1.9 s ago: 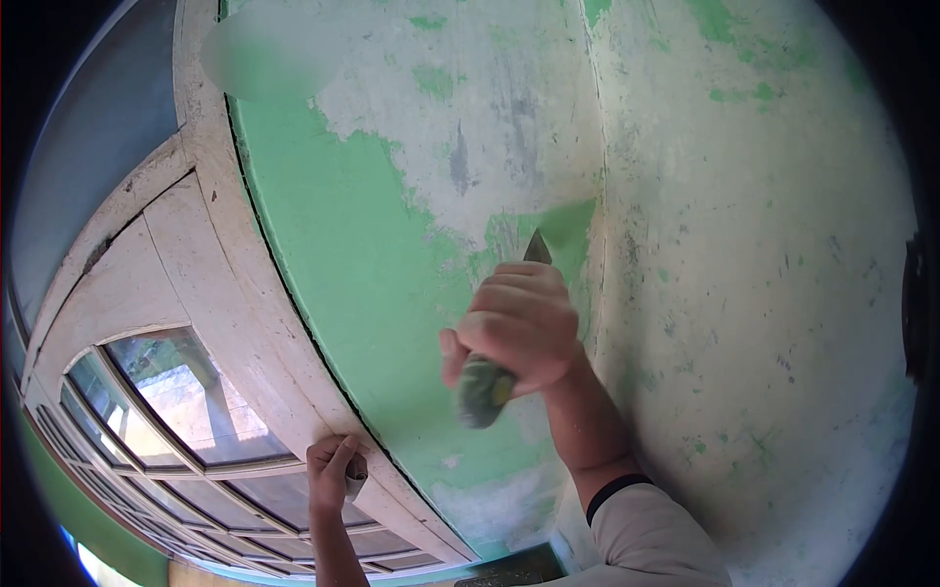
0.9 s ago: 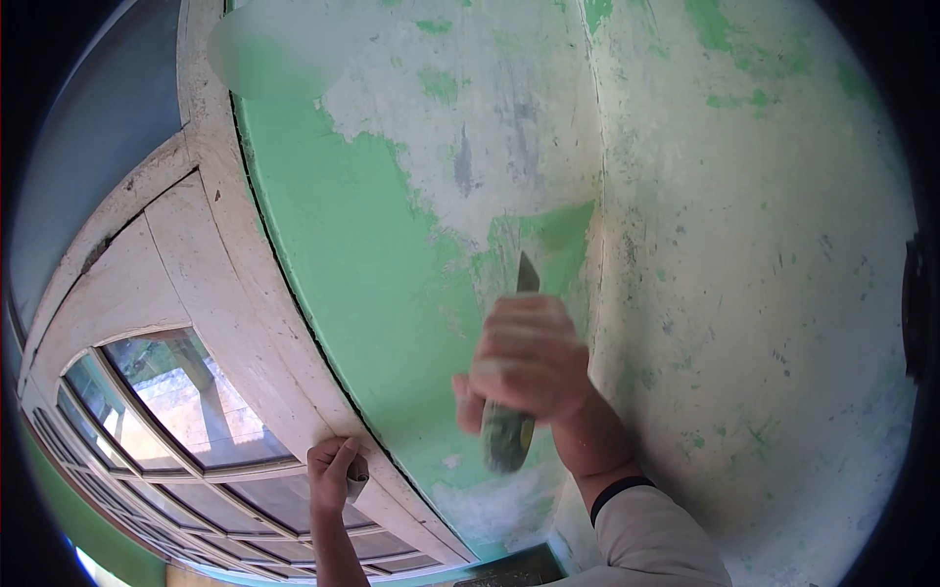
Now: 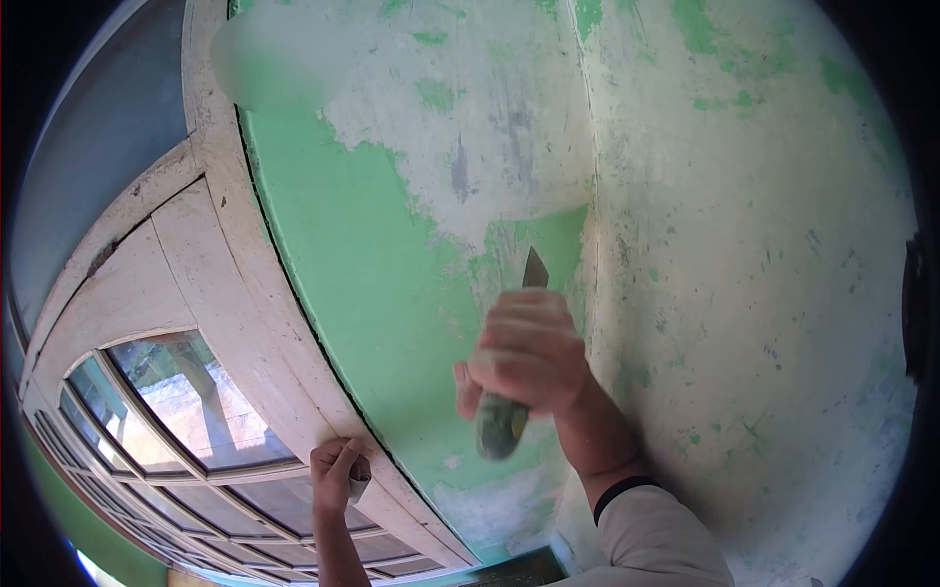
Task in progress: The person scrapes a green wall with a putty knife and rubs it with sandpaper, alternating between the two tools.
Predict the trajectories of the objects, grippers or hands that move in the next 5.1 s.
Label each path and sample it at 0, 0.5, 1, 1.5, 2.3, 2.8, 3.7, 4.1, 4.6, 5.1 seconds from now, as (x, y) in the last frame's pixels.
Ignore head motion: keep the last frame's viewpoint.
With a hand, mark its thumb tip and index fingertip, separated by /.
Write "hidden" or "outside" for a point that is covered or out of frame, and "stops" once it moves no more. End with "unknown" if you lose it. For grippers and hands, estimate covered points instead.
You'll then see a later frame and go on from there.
putty knife with green handle: (515, 354) (522, 323) (510, 383) (493, 371) outside outside outside stops
folded piece of sandpaper: (358, 481) (358, 480) (354, 482) (327, 485) (325, 494) (334, 498) (399, 528) (478, 578) (442, 520) (458, 518)
left hand: (355, 441)/(364, 460) (355, 442)/(364, 460) (354, 449)/(366, 461) (324, 472)/(349, 459) (309, 480)/(355, 450) (319, 480)/(357, 447) (404, 504)/(437, 494) (507, 571)/(526, 564) (468, 508)/(489, 502) (486, 503)/(506, 496)
right hand: (451, 386)/(488, 378) (453, 345)/(500, 338) (446, 385)/(472, 376) (455, 325)/(465, 342) outside outside outside outside outside outside

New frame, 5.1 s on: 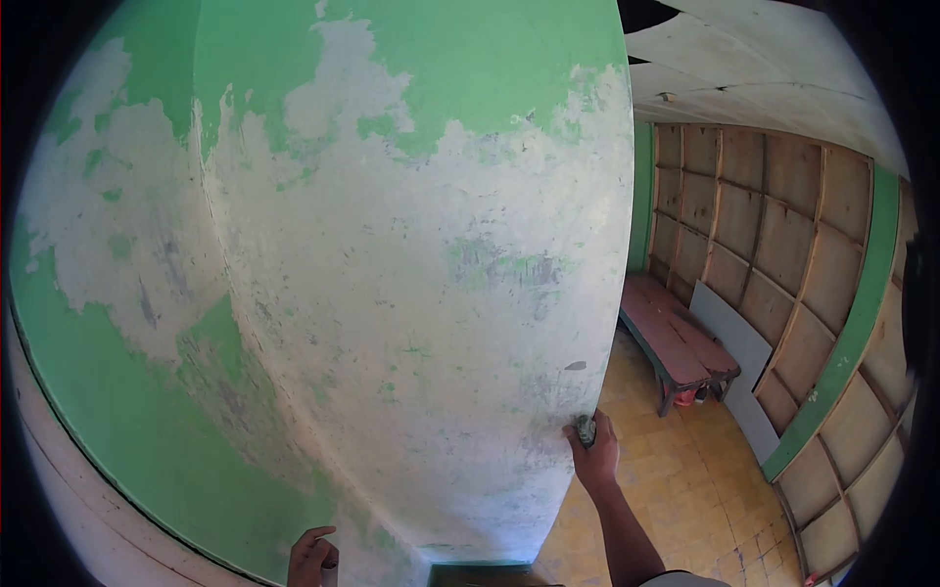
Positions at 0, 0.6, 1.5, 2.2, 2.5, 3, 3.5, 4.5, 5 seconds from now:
putty knife with green handle: (585, 429) (592, 423) (671, 96) (689, 124) (690, 132) (663, 129) (714, 147) (695, 125) (681, 136)
folded piece of sandpaper: (329, 568) (451, 462) (461, 464) (452, 463) stops
left hand: (327, 540)/(334, 527) (476, 449)/(444, 406) (482, 450)/(449, 409) stops
right hand: (569, 430)/(590, 408) (585, 427)/(596, 411) (697, 39)/(696, 65) (723, 75)/(728, 105) (721, 84)/(726, 111) (680, 74)/(692, 96) (768, 116)/(767, 141) (726, 75)/(729, 107) (704, 79)/(710, 113)

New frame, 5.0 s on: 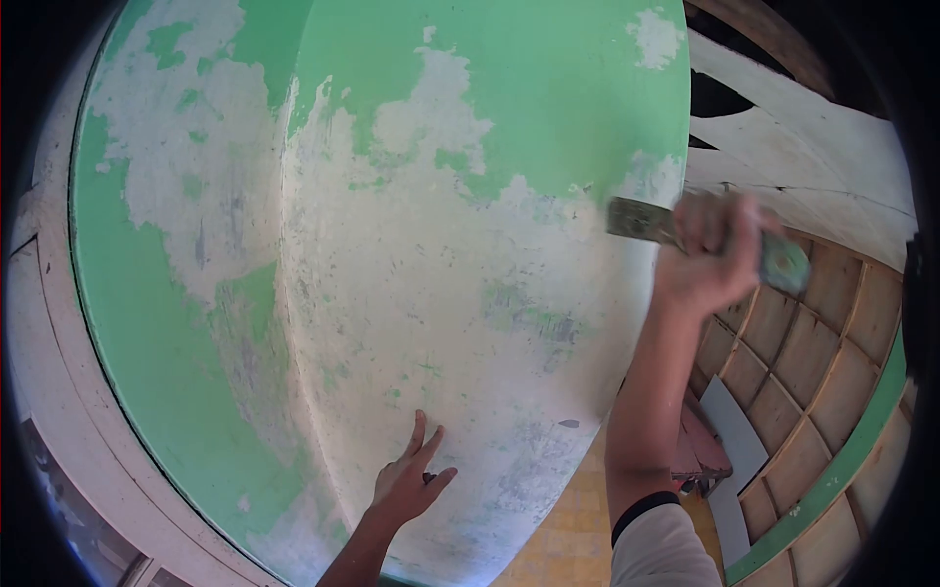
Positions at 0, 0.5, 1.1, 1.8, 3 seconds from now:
putty knife with green handle: (707, 239) (687, 224) (660, 213) (691, 330) (588, 465)
folded piece of sandpaper: (429, 477) (429, 477) (430, 478) (431, 477) (476, 467)
left hand: (455, 473)/(439, 431) (456, 474)/(439, 432) (456, 476)/(438, 432) (457, 471)/(441, 430) (489, 456)/(485, 423)
right hand: (739, 191)/(738, 223) (719, 176)/(708, 199) (686, 163)/(682, 190) (746, 322)/(736, 330) (570, 462)/(590, 437)

